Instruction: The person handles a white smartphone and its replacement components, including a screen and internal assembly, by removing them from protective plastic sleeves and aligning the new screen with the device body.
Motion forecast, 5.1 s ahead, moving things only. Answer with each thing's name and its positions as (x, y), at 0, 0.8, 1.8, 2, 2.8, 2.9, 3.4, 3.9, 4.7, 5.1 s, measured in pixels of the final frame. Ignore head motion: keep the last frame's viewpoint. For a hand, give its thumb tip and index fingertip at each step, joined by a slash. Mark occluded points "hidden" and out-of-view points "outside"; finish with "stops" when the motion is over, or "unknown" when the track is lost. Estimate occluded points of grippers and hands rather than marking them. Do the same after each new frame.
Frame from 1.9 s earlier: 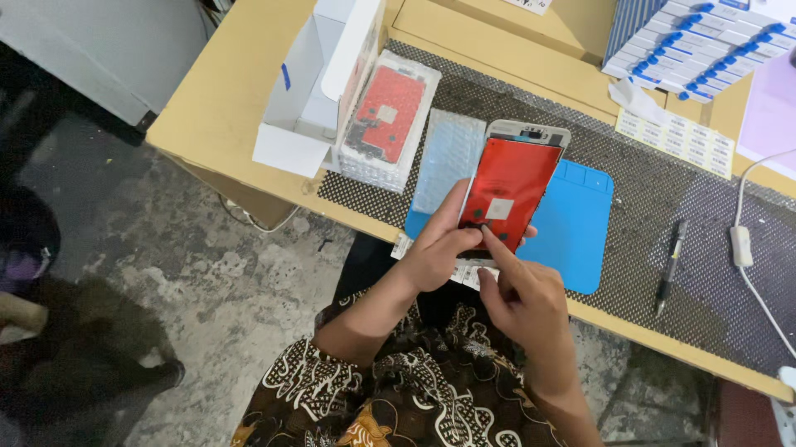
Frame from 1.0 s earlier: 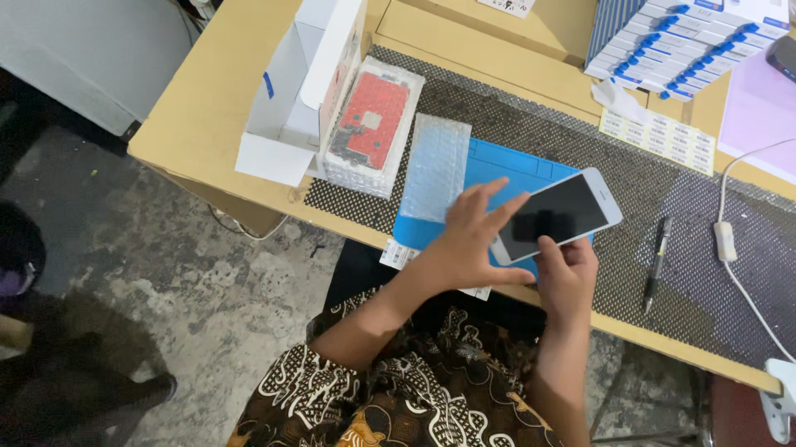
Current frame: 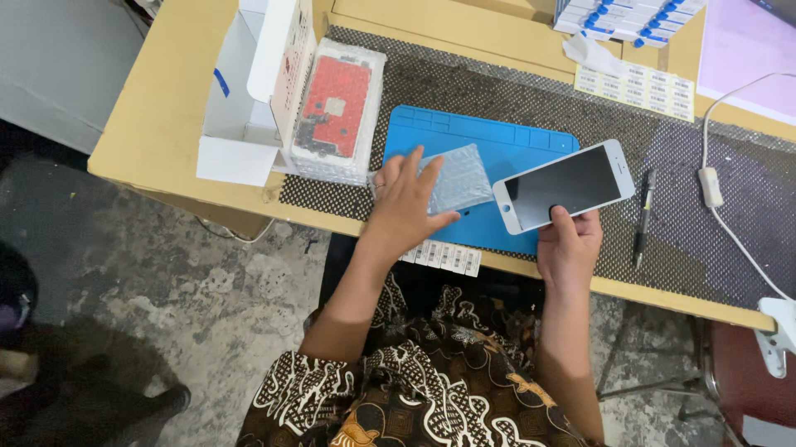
white phone screen with red backing: (563, 186) (562, 186) (560, 186) (572, 188) (560, 188) (555, 188) (561, 202) (538, 210) (548, 211) (542, 219)
clear bubble wrap sleeve: (438, 184) (436, 192) (443, 203) (441, 203) (460, 203) (468, 201) (476, 206) stops
left hand: (456, 218)/(439, 159) (443, 221)/(446, 162) (455, 241)/(458, 173) (455, 232)/(456, 178) (481, 230)/(487, 162) (491, 230)/(496, 160) (497, 237)/(507, 160) (501, 236)/(526, 162) (494, 233)/(533, 166) (493, 244)/(534, 171)
right hand: (555, 202)/(574, 187) (554, 208)/(570, 194) (552, 205)/(569, 193) (564, 209)/(582, 196) (538, 214)/(564, 188) (544, 218)/(565, 194) (575, 221)/(585, 199) (562, 226)/(576, 195) (584, 225)/(593, 201) (584, 236)/(586, 227)

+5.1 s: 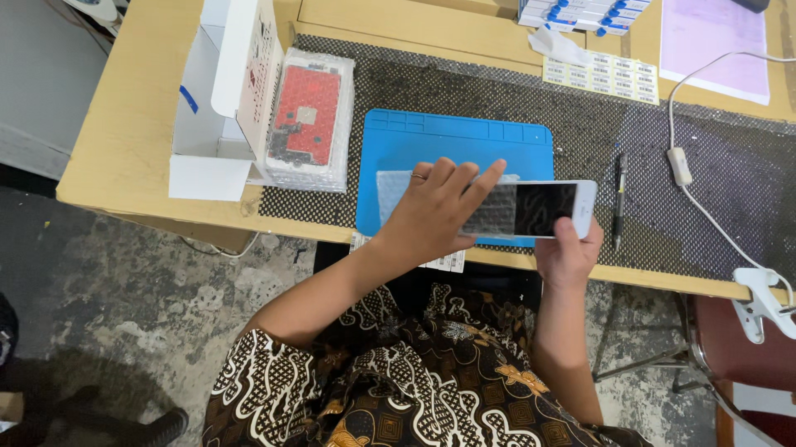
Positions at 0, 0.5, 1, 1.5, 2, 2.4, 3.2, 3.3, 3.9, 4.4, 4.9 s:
white phone screen with red backing: (517, 209) (520, 241) (481, 261) (489, 257) (478, 246) (480, 248) (485, 219) (484, 216) (505, 219) (510, 226) (511, 243)
clear bubble wrap sleeve: (448, 205) (460, 194) (460, 219) (474, 229) (475, 240) (477, 242) (472, 217) (471, 215) (500, 218) (505, 226) (509, 243)
left hand: (472, 237)/(503, 162) (508, 216)/(491, 178) (519, 220)/(461, 208) (526, 234)/(475, 217) (530, 253)/(471, 238) (492, 271)/(472, 240) (523, 241)/(513, 177) (525, 241)/(515, 179) (512, 248)/(506, 168) (504, 256)/(518, 196) (506, 280)/(524, 210)
right hand: (561, 222)/(562, 213) (525, 263)/(529, 248) (513, 304)/(502, 293) (513, 316)/(521, 303) (502, 292)/(508, 285) (514, 295)/(548, 259) (530, 223)/(535, 220) (523, 223)/(529, 213) (551, 198)/(569, 198) (580, 212)/(593, 182) (579, 214)/(573, 212)

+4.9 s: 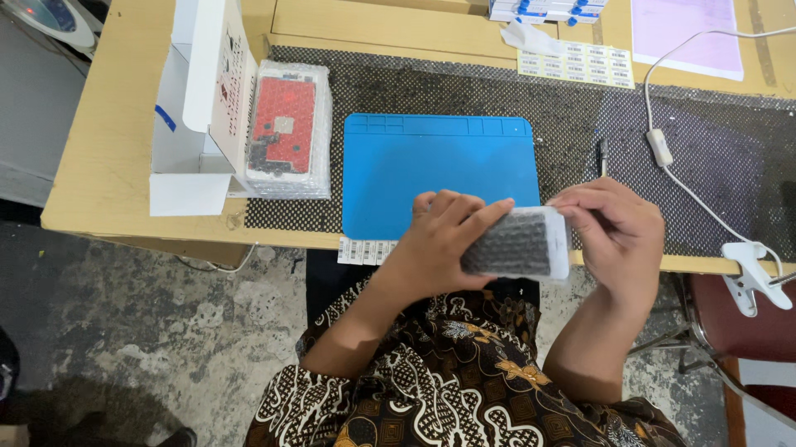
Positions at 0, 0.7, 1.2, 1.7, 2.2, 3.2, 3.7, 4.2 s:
white phone screen with red backing: (498, 241) (466, 216) (473, 218) (496, 203) (484, 207) (474, 191) (476, 191) (479, 207)
clear bubble wrap sleeve: (495, 241) (469, 216) (473, 218) (489, 204) (489, 207) (481, 189) (484, 189) (488, 204)
left hand: (496, 278)/(506, 207) (476, 253)/(482, 172) (482, 260)/(486, 184) (416, 194)/(429, 146) (429, 215)/(449, 158) (411, 199)/(425, 164) (414, 204)/(423, 166) (433, 219)/(451, 176)
right hand: (561, 207)/(555, 205) (524, 206)/(529, 177) (525, 220)/(520, 220) (556, 201)/(551, 207) (541, 199)/(534, 228) (546, 220)/(564, 222) (542, 219)/(585, 195) (556, 213)/(589, 201)

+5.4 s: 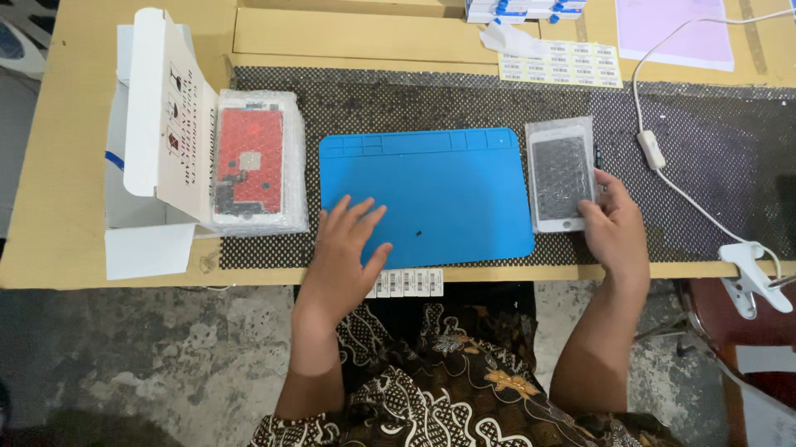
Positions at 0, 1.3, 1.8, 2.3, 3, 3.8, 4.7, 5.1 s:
left hand: (390, 241)/(386, 208) (371, 231)/(358, 198) (342, 220)/(368, 191) (399, 236)/(399, 212) (419, 229)/(414, 224) (413, 225)/(411, 221) stops
right hand: (581, 205)/(591, 170) (599, 208)/(599, 196) (493, 242)/(488, 220) (483, 241)/(483, 215) (482, 247)/(479, 222) stops

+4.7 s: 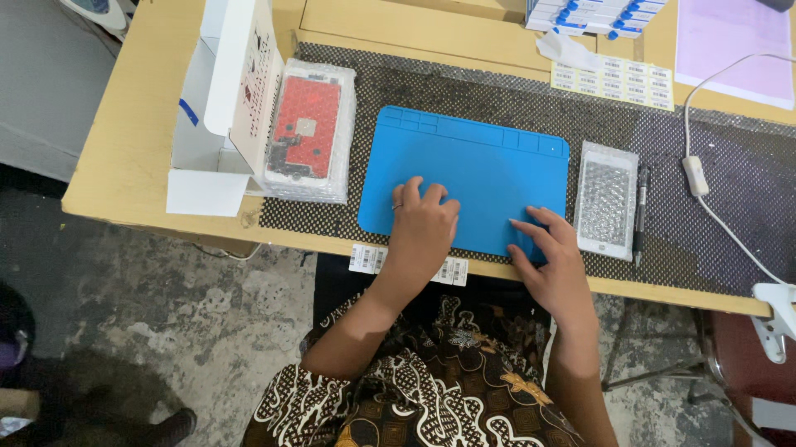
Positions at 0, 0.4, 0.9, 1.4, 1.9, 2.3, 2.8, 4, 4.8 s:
white phone screen with red backing: (305, 128) (305, 128) (305, 128) (305, 128) (305, 128) (305, 128) (315, 152) (467, 218) (469, 217)
clear bubble wrap sleeve: (307, 125) (307, 125) (307, 125) (307, 125) (307, 125) (307, 125) (320, 151) (469, 220) (471, 218)
left hand: (452, 214)/(450, 213) (451, 213)/(447, 214) (424, 248)/(424, 250) (326, 209)/(325, 182) (299, 209)/(320, 196) (301, 211)/(310, 179) (309, 224)/(304, 194) (444, 260)/(419, 165) (443, 250)/(427, 168)
right hand: (510, 245)/(511, 222) (510, 246)/(511, 223) (510, 249)/(511, 225) (509, 248)/(510, 225) (507, 250)/(508, 228) (508, 249)/(509, 227) (508, 249)/(509, 226) (527, 228)/(534, 219) (514, 231)/(526, 225)

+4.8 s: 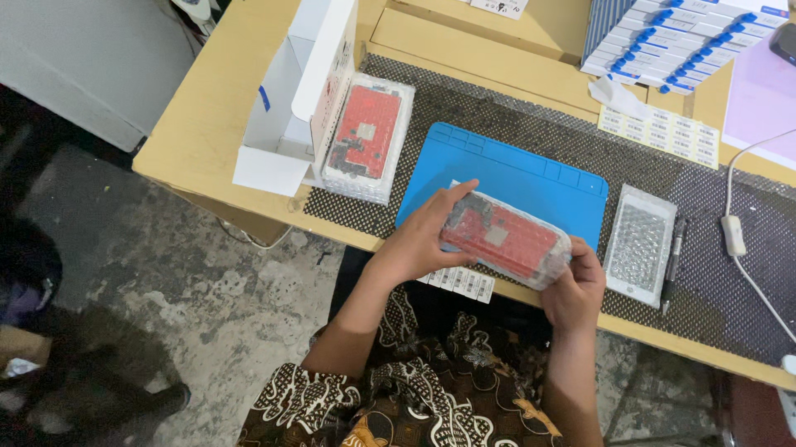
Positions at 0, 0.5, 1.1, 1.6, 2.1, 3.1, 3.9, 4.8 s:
white phone screen with red backing: (504, 238) (498, 239) (509, 243) (511, 249) (500, 259) (533, 258) (600, 272) (559, 283)
clear bubble wrap sleeve: (505, 240) (498, 238) (488, 234) (489, 235) (480, 251) (465, 238) (476, 206) (448, 176)
left hand: (479, 262)/(477, 183) (475, 259)/(474, 181) (466, 255)/(457, 182) (461, 263)/(473, 187) (462, 277)/(481, 221) (445, 269)/(460, 205) (471, 257)/(450, 259) (511, 287)/(535, 248)
right hand: (547, 259)/(559, 255) (549, 255)/(547, 265) (562, 255)/(567, 271) (563, 262)/(569, 276) (551, 265)/(559, 279) (589, 263)/(592, 282) (669, 305)/(664, 318) (628, 253)/(624, 267)

